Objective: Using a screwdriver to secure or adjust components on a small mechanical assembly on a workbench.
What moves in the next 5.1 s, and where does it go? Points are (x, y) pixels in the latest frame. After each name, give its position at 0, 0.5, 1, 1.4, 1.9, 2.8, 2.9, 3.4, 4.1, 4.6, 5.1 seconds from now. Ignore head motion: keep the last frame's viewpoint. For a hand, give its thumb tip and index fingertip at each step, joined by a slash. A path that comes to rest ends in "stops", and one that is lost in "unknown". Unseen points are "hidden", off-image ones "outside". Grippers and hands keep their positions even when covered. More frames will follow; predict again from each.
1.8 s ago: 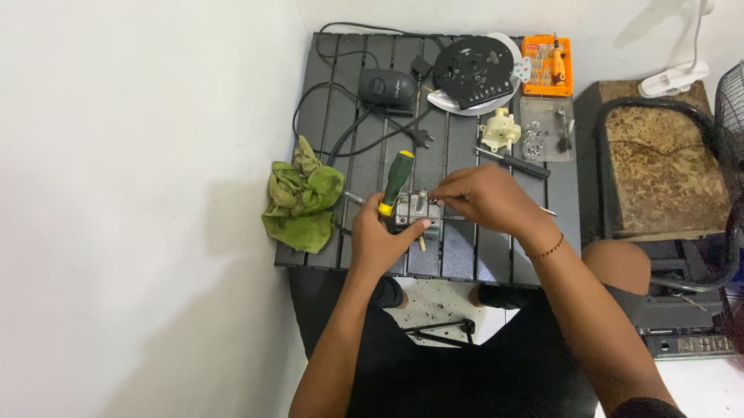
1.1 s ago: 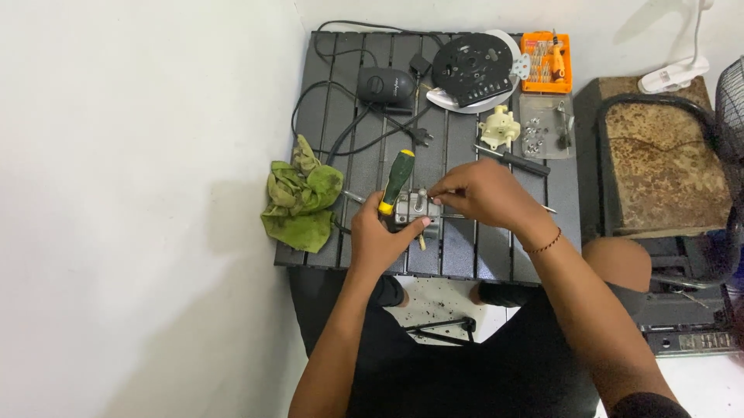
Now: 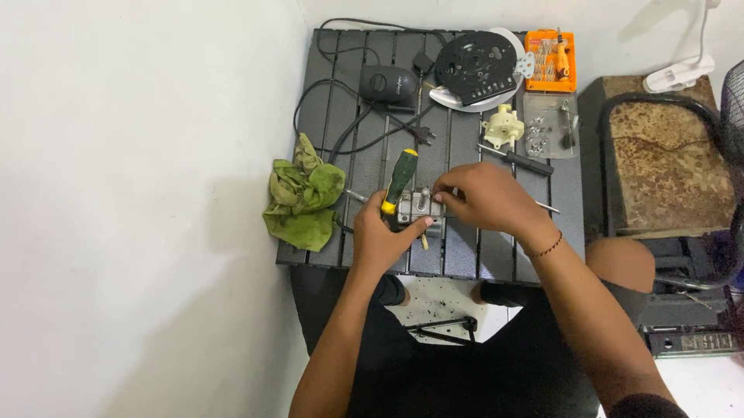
dark green and yellow screwdriver: (399, 183) (399, 184) (399, 183) (399, 184) (399, 184) (399, 183) (398, 183) (398, 183) (398, 183) (399, 181) (430, 186)
small metal screw: (435, 195) (435, 195) (434, 195) (435, 196) (434, 196) (436, 196) (435, 196) (435, 195) (434, 194) (441, 213) (437, 217)
left hand: (432, 223)/(398, 200) (432, 222)/(399, 200) (432, 222)/(399, 201) (432, 222)/(398, 201) (432, 222)/(399, 200) (433, 222)/(400, 202) (433, 222)/(401, 203) (433, 223)/(400, 201) (433, 222)/(401, 201) (434, 236)/(400, 196) (435, 239)/(415, 190)
right hand: (440, 197)/(436, 199) (438, 192)/(432, 194) (437, 195)/(435, 198) (438, 199)/(440, 199) (437, 200)/(436, 198) (441, 198)/(434, 196) (440, 198)/(437, 196) (439, 198)/(431, 193) (440, 194)/(433, 195) (450, 216)/(433, 210) (445, 219)/(432, 217)

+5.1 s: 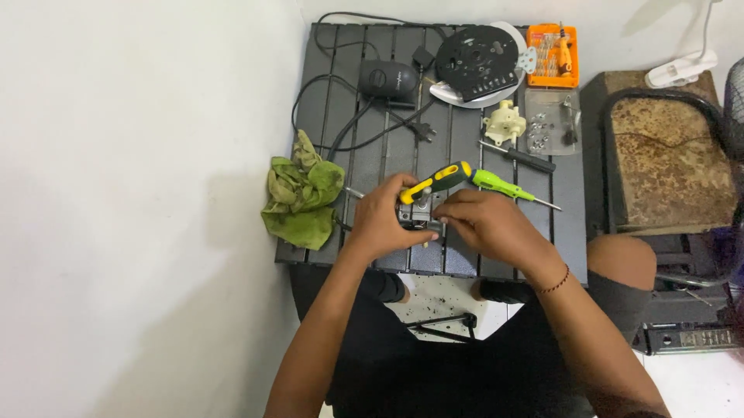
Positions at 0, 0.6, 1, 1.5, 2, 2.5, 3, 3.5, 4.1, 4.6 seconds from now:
dark green and yellow screwdriver: (430, 185) (421, 181) (421, 181) (422, 183) (390, 235) (431, 255) (462, 272) (510, 256) (497, 257) (491, 205)
small metal screw: (437, 216) (435, 217) (435, 216) (436, 219) hidden hidden hidden (450, 277) (460, 267) (439, 230)
left hand: (435, 238)/(415, 188) (436, 234)/(410, 190) (433, 235)/(410, 192) (435, 234)/(409, 189) (424, 260)/(418, 249) (452, 287)/(452, 279) (473, 315)/(470, 309) (454, 283)/(453, 278) (459, 266)/(463, 268) (436, 231)/(439, 225)
right hand: (446, 218)/(432, 216) (443, 217)/(432, 215) (445, 217)/(435, 215) (444, 220)/(438, 219) (432, 252)/(429, 245) (454, 282)/(449, 284) (458, 287)/(444, 274) (487, 265)/(492, 273) (466, 272)/(467, 270) (469, 215)/(467, 220)

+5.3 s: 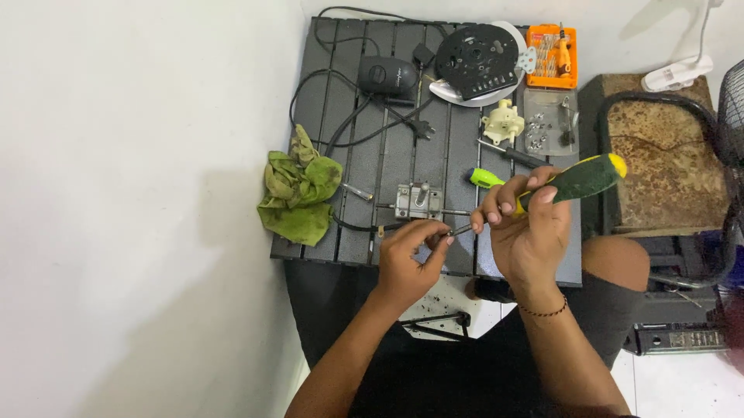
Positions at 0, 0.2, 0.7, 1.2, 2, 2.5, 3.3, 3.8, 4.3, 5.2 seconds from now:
dark green and yellow screwdriver: (556, 192) (553, 188) (534, 189) (488, 195) (443, 186) (453, 193) (460, 198) (456, 198) (505, 194) (479, 198)
small metal screw: (449, 233) (448, 233) (442, 229) (433, 218) hidden hidden hidden hidden hidden hidden
left hand: (447, 235)/(449, 228) (445, 235)/(449, 229) (440, 233)/(444, 227) (431, 218)/(432, 216) (437, 218)/(431, 218) (436, 215)/(431, 216) (434, 215)/(433, 212) (431, 219)/(431, 216) (441, 216)/(435, 209) (443, 218)/(434, 208)
right hand: (553, 188)/(532, 184) (549, 185)/(529, 182) (527, 188)/(506, 185) (452, 203)/(457, 191) (427, 203)/(458, 152) (452, 198)/(448, 165) (455, 203)/(458, 176) (446, 199)/(448, 175) (525, 192)/(536, 166) (493, 202)/(499, 175)

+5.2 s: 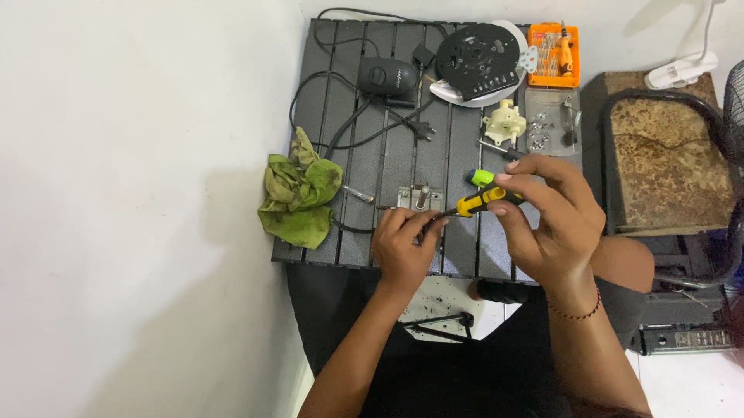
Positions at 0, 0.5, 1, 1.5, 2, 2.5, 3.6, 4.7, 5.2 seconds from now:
dark green and yellow screwdriver: (481, 201) (461, 209) (457, 208) (481, 198) (477, 196) (468, 197) (456, 187) (450, 193) (453, 196)
right hand: (495, 204)/(501, 177) (464, 211)/(462, 201) (465, 208)/(463, 197) (498, 204)/(501, 179) (492, 192)/(496, 175) (476, 190)/(478, 176) (443, 189)/(447, 159) (439, 198)/(435, 169) (446, 199)/(443, 173)

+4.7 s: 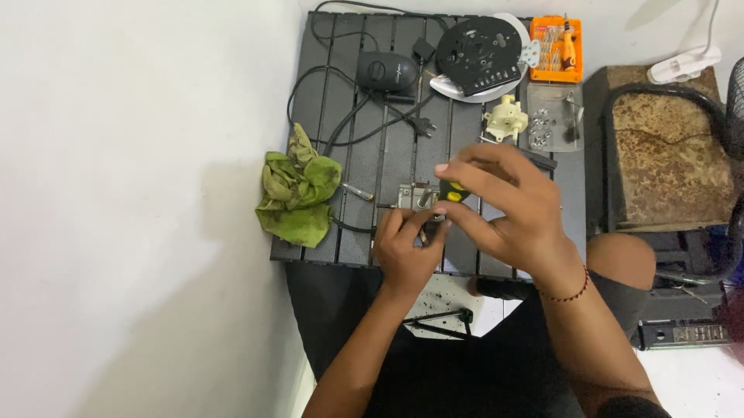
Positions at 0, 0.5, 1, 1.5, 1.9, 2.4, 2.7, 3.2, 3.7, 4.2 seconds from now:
dark green and yellow screwdriver: (453, 192) (456, 195) (462, 188) (462, 192) (459, 195) (463, 201) (470, 191) stops
left hand: (443, 217)/(434, 216) (443, 217)/(434, 211) (441, 218)/(433, 212) (442, 215)/(435, 210) (441, 218)/(434, 215) (453, 228)/(411, 211) (450, 228)/(432, 186) (452, 229)/(428, 186) stops
right hand: (441, 197)/(438, 167) (449, 198)/(446, 172) (460, 192)/(456, 157) (478, 198)/(467, 165) (468, 199)/(452, 167) (473, 209)/(443, 173) (446, 194)/(467, 170) (440, 204)/(470, 166) (455, 181)/(480, 160) (447, 192)/(485, 159)

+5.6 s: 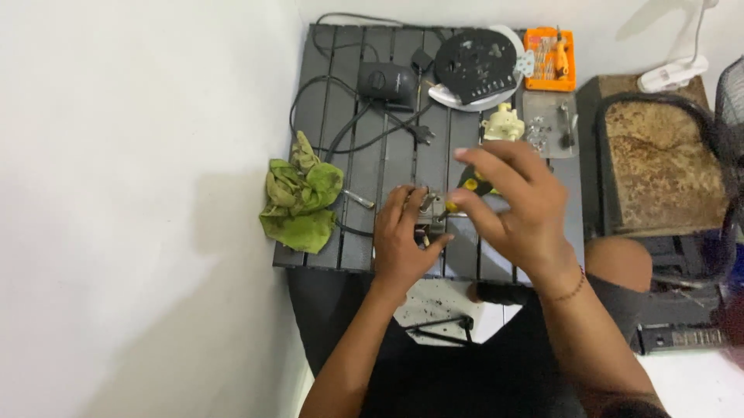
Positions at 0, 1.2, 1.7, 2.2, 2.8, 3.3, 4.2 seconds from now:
right hand: (447, 191)/(457, 156) (475, 184)/(447, 165) (446, 189)/(458, 149) (468, 192)/(443, 167) (472, 197)/(449, 166) (459, 194)/(455, 175) (471, 186)/(456, 147)

